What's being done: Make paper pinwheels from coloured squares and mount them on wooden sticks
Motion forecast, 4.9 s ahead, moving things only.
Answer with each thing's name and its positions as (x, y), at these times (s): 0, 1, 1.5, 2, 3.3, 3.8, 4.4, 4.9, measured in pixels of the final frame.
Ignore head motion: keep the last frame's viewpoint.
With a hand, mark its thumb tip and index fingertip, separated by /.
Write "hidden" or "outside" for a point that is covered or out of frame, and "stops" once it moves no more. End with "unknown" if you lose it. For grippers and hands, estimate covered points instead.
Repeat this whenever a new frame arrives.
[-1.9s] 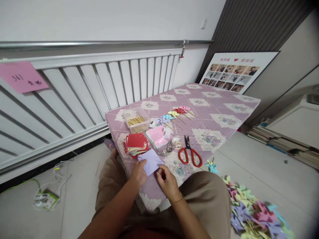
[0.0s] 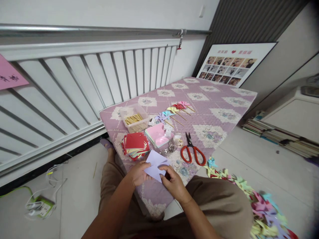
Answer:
lavender paper square: (157, 165) (159, 163) (159, 163) (161, 163) (156, 173) stops
right hand: (161, 175)/(159, 169) (161, 172)/(158, 175) (162, 171)/(160, 175) (163, 170)/(160, 172) (164, 170)/(165, 166) (165, 170)/(167, 167) (164, 171)/(166, 169) (162, 177)/(162, 173)

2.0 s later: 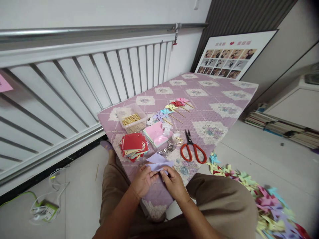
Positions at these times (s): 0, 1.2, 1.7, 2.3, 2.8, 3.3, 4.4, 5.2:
lavender paper square: (159, 163) (155, 173) (155, 172) stops
left hand: (151, 166)/(153, 163) (150, 167)/(151, 167) (153, 172)/(154, 167) (154, 170)/(154, 167) (153, 172)/(154, 168) stops
right hand: (161, 171)/(159, 173) (163, 171)/(164, 166) (164, 170)/(165, 167) (162, 172)/(165, 170) (161, 178)/(160, 174) (158, 183)/(155, 180) (156, 175)/(160, 181) (157, 175)/(161, 181)

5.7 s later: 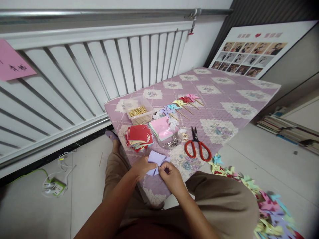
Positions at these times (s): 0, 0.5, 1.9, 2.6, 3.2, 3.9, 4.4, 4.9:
lavender paper square: (157, 163) (160, 166) (159, 172) (159, 166) (157, 167) (154, 166) (154, 165) (155, 163)
right hand: (160, 167)/(163, 173) (169, 162)/(171, 159) (158, 172)/(157, 161) (159, 163)/(160, 156) (158, 164)/(159, 157) (164, 172)/(165, 169) (161, 177)/(157, 177) (158, 172)/(160, 177)

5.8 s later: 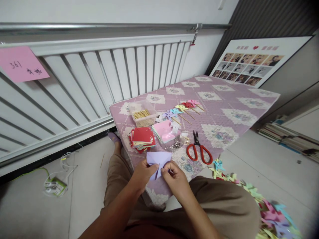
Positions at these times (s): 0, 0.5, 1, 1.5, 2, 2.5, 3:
lavender paper square: (159, 163) (159, 164) (159, 164) (160, 166) (162, 169) (164, 166) (166, 163)
left hand: (160, 166)/(159, 164) (159, 166)/(159, 166) (158, 166)/(158, 167) (158, 167)/(159, 167) (157, 169)/(158, 171) (159, 165)/(159, 164) (167, 172)/(164, 162)
right hand: (163, 168)/(166, 174) (163, 168)/(166, 174) (162, 169)/(165, 175) (163, 166)/(162, 167) (159, 169)/(158, 168) (161, 165)/(161, 167) (164, 162)/(165, 159)

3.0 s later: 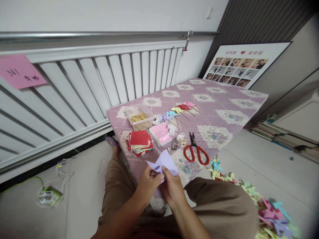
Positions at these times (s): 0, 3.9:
left hand: (164, 175)/(161, 165) (158, 167)/(157, 169)
right hand: (162, 165)/(163, 162) (163, 169)/(167, 168)

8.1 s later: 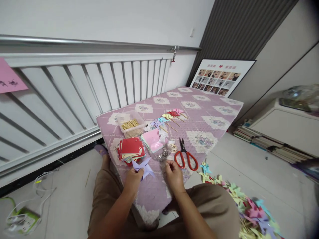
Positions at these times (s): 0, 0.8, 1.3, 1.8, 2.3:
right hand: (166, 163)/(165, 163) (156, 151)/(157, 149) (154, 150)/(154, 147) unknown

